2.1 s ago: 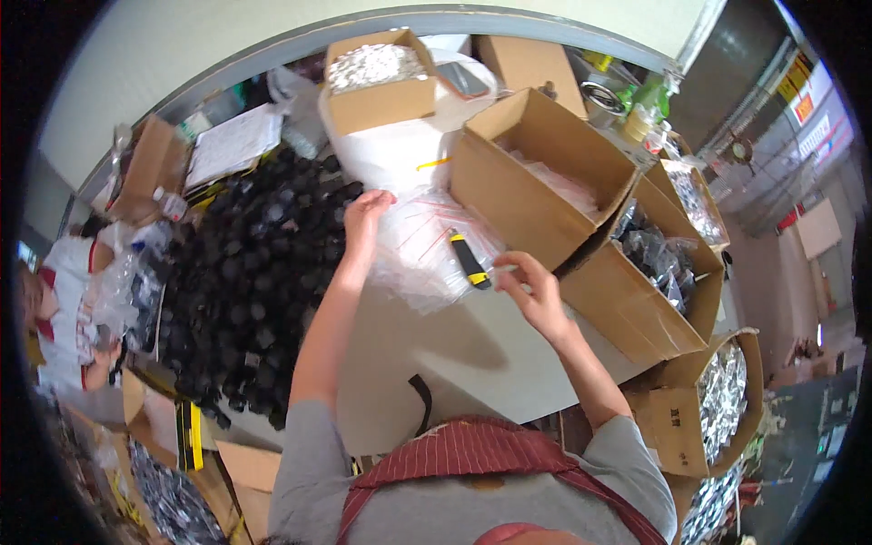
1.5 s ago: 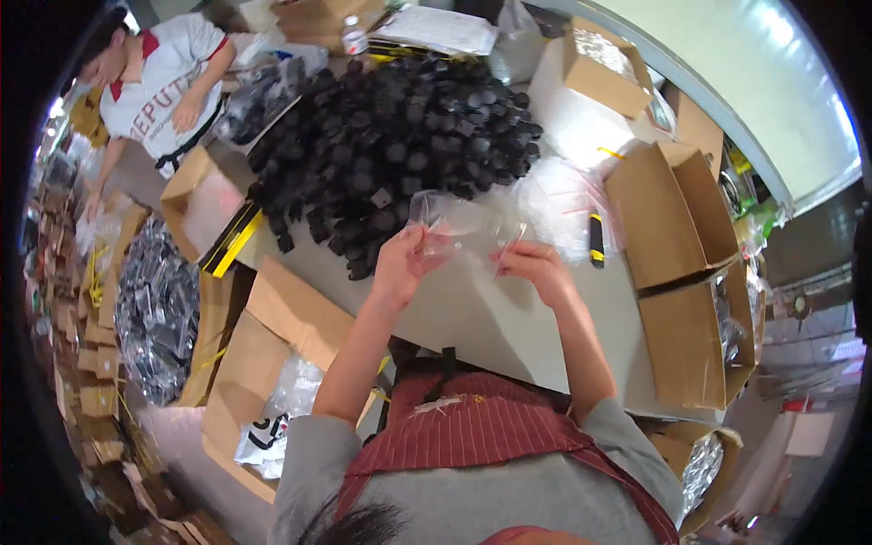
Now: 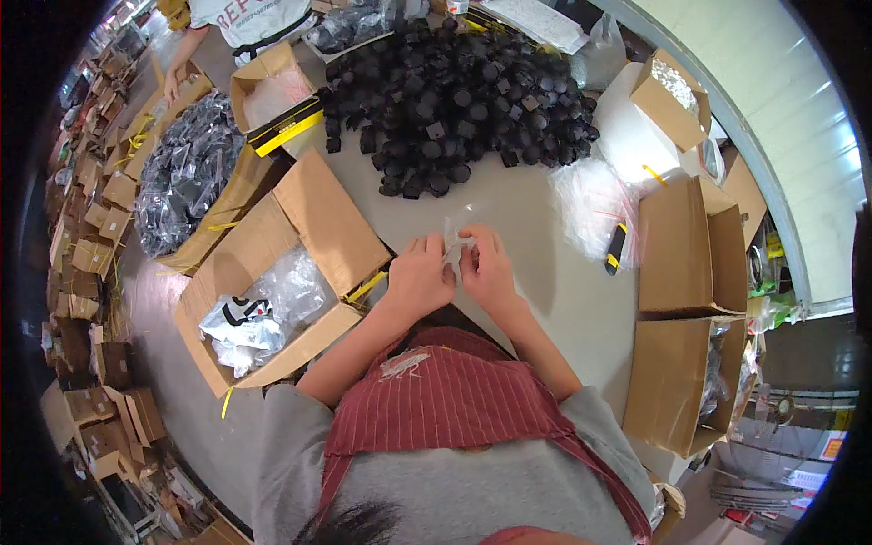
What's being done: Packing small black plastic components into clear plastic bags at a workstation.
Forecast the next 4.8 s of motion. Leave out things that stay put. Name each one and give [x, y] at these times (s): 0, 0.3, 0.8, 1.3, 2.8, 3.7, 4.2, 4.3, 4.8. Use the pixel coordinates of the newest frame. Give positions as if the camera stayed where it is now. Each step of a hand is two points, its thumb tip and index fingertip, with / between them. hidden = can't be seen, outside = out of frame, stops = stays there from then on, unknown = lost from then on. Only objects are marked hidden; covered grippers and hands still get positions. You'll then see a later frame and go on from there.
clear plastic zip bag: [456, 243] [396, 208] [378, 194] [475, 222] [489, 228] [468, 246] [477, 236] [478, 237] [485, 226]
small black plastic component: hidden hidden [489, 232] [534, 262] [504, 266] [473, 250] [478, 238] [479, 239] [484, 223]
left hand: [446, 266]/[443, 251] [366, 227]/[363, 218] [373, 222]/[369, 226] [477, 257]/[478, 239] [485, 262]/[493, 243] [487, 281]/[511, 263] [479, 265]/[492, 241] [481, 264]/[491, 242] [493, 256]/[502, 237]
right hand: [464, 257]/[466, 234] [421, 226]/[424, 193] [487, 242]/[495, 223] [538, 272]/[532, 263] [509, 277]/[513, 262] [499, 265]/[497, 246] [497, 265]/[502, 266] [498, 266]/[502, 267] [495, 268]/[496, 271]

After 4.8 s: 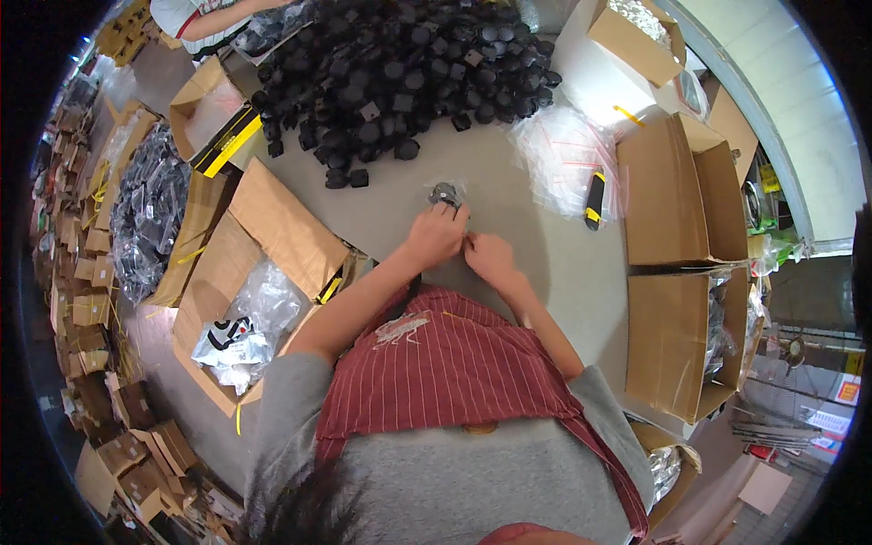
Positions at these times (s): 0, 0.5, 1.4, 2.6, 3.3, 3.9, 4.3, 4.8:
clear plastic zip bag: [446, 199] [445, 193] [430, 190] [431, 189] [433, 187] [433, 195] [436, 197] [442, 199]
small black plastic component: [444, 196] [440, 190] [424, 180] [426, 179] [426, 182] [426, 190] stops
small black plastic component: hidden hidden hidden [485, 220] [465, 215] [454, 215] [449, 222] [453, 205]
left hand: [459, 230]/[465, 208] [447, 228]/[456, 204] [424, 223]/[426, 199] [428, 227]/[424, 222] [445, 228]/[438, 224] [448, 235]/[442, 230] [437, 233]/[433, 228] [444, 240]/[439, 235]
right hand: [464, 242]/[467, 243] [463, 231]/[479, 213] [448, 198]/[452, 194] [484, 237]/[495, 218] [474, 224]/[476, 213] [464, 239]/[464, 220] [455, 245]/[452, 223] [450, 234]/[456, 214]

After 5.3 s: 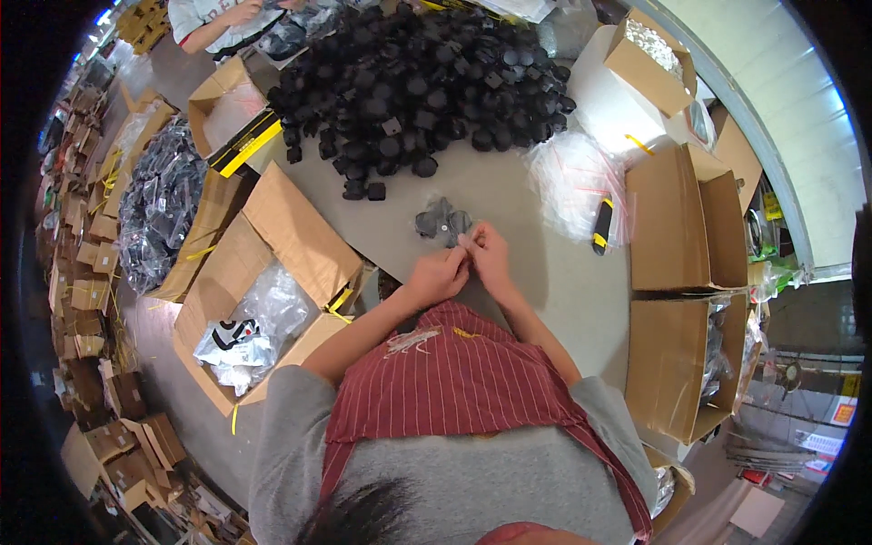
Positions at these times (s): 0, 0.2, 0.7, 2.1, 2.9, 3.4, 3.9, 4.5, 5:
clear plastic zip bag: [444, 222] [439, 220] [447, 238] [487, 246] [691, 308] hidden hidden hidden hidden
small black plastic component: [432, 219] [424, 216] hidden hidden [693, 302] hidden hidden hidden hidden
small black plastic component: [456, 225] [446, 223] [449, 245] hidden [680, 321] hidden hidden hidden hidden
clear plastic zip bag: hidden hidden hidden hidden hidden hidden [592, 181] [508, 201] [465, 187]
left hand: [468, 264]/[464, 257] [458, 260]/[454, 252] [438, 249]/[431, 245] [493, 248]/[498, 243] [465, 194]/[468, 187] [471, 208]/[476, 201] [474, 211]/[476, 201] [502, 209]/[516, 199] [435, 192]/[438, 176]
right hand: [463, 242]/[469, 240] [463, 258]/[455, 237] [480, 248]/[469, 235] [504, 262]/[509, 255] [715, 332]/[713, 332] [550, 169]/[593, 161] [609, 182]/[610, 175] [525, 218]/[533, 198] [506, 222]/[504, 214]

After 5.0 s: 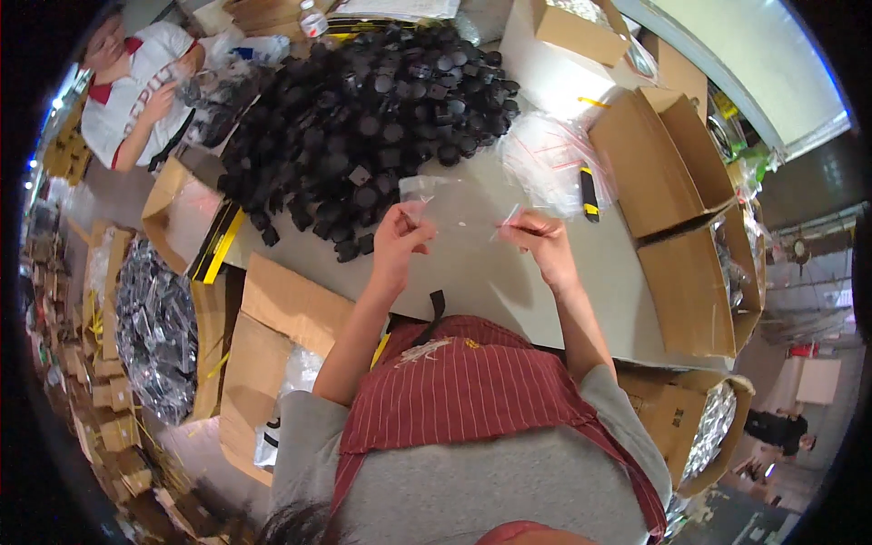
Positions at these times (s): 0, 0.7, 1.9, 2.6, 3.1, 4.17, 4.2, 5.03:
clear plastic zip bag: [456, 211] [414, 265] [378, 246] [352, 228] [430, 212] [448, 231] [444, 231] [451, 229]
small black plastic component: hidden hidden hidden [423, 206] [515, 243] [485, 262] [485, 260] [478, 246]
left hand: [428, 226]/[424, 209] [339, 240]/[339, 229] [408, 265]/[400, 253] [364, 248]/[362, 240] [454, 239]/[456, 225] [467, 256]/[467, 246] [469, 258]/[470, 246] [469, 269]/[475, 244]
right hand: [508, 231]/[503, 223] [453, 261]/[452, 261] [424, 250]/[411, 235] [423, 226]/[433, 202] [520, 252]/[516, 227] [481, 266]/[484, 265] [481, 264]/[482, 263] [487, 265]/[479, 251]

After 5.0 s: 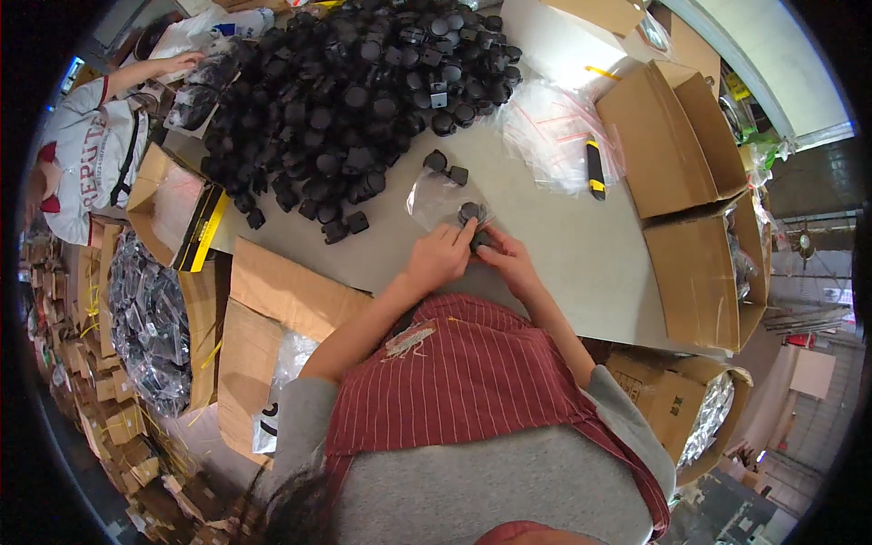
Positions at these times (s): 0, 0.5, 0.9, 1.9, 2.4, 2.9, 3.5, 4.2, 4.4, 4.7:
clear plastic zip bag: [446, 204] [455, 205] [455, 204] [414, 207] [418, 209] [417, 207] [416, 208] [419, 212] stops
small black plastic component: [474, 222] [463, 215] [459, 209] [407, 206] [410, 208] [408, 205] [408, 205] [407, 205] [403, 210] [405, 214]
small black plastic component: [446, 168] [446, 168] [446, 168] [446, 168] [449, 169] [479, 186] [459, 244] [445, 229] [431, 220] [429, 218]
left hand: [465, 247]/[471, 221] [466, 251]/[474, 235] [453, 249]/[449, 240] [418, 243]/[411, 233] [427, 251]/[420, 244] [426, 247]/[417, 244] [438, 242]/[429, 239] [440, 253]/[430, 252] [441, 254]/[433, 253] [445, 262]/[441, 256]
right hand: [484, 243]/[475, 228] [466, 243]/[466, 237] [470, 263]/[458, 236] [457, 239]/[452, 222] [449, 187]/[441, 166] [481, 207]/[481, 180] [463, 263]/[457, 234] [451, 248]/[452, 228] [444, 248]/[447, 239] [443, 244]/[449, 241]

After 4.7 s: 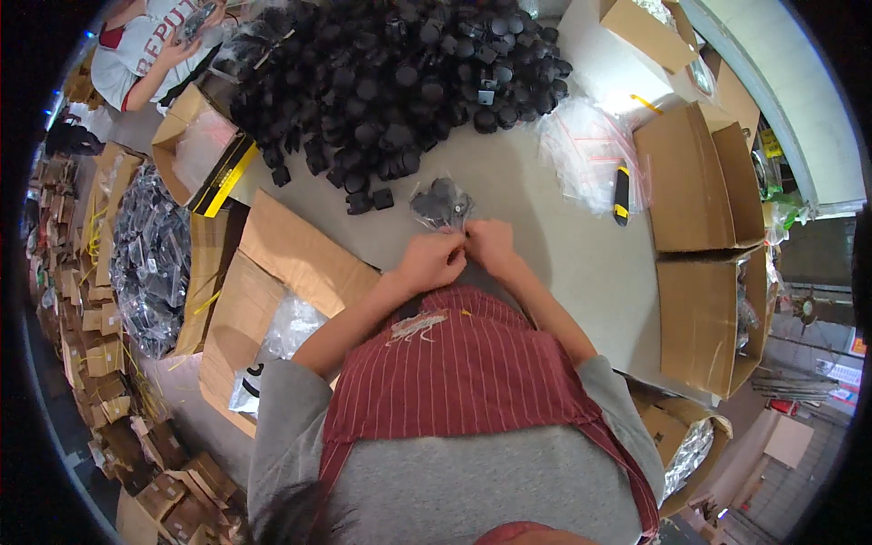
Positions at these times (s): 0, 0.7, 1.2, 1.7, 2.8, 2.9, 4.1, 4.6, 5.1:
clear plastic zip bag: [441, 206] [463, 238] [463, 242] [460, 242] [711, 243] [748, 268] hidden hidden hidden
small black plastic component: [431, 200] [456, 244] [457, 245] hidden [694, 239] [731, 263] hidden hidden hidden
small black plastic component: [454, 208] [473, 250] [473, 249] hidden [702, 250] [740, 275] hidden hidden hidden
left hand: [461, 254]/[459, 248] [462, 235]/[457, 223] [445, 228]/[447, 221] [457, 235]/[459, 228] [413, 207]/[413, 206] [416, 204]/[416, 202] [425, 201]/[426, 195] [422, 201]/[419, 191] [440, 206]/[434, 189]
right hand: [461, 237]/[467, 236] [490, 250]/[498, 242] [485, 245]/[489, 239] [471, 243]/[474, 231] [728, 279]/[727, 282] [760, 305]/[757, 306] [599, 160]/[604, 168] [594, 162]/[602, 170] [612, 187]/[608, 190]

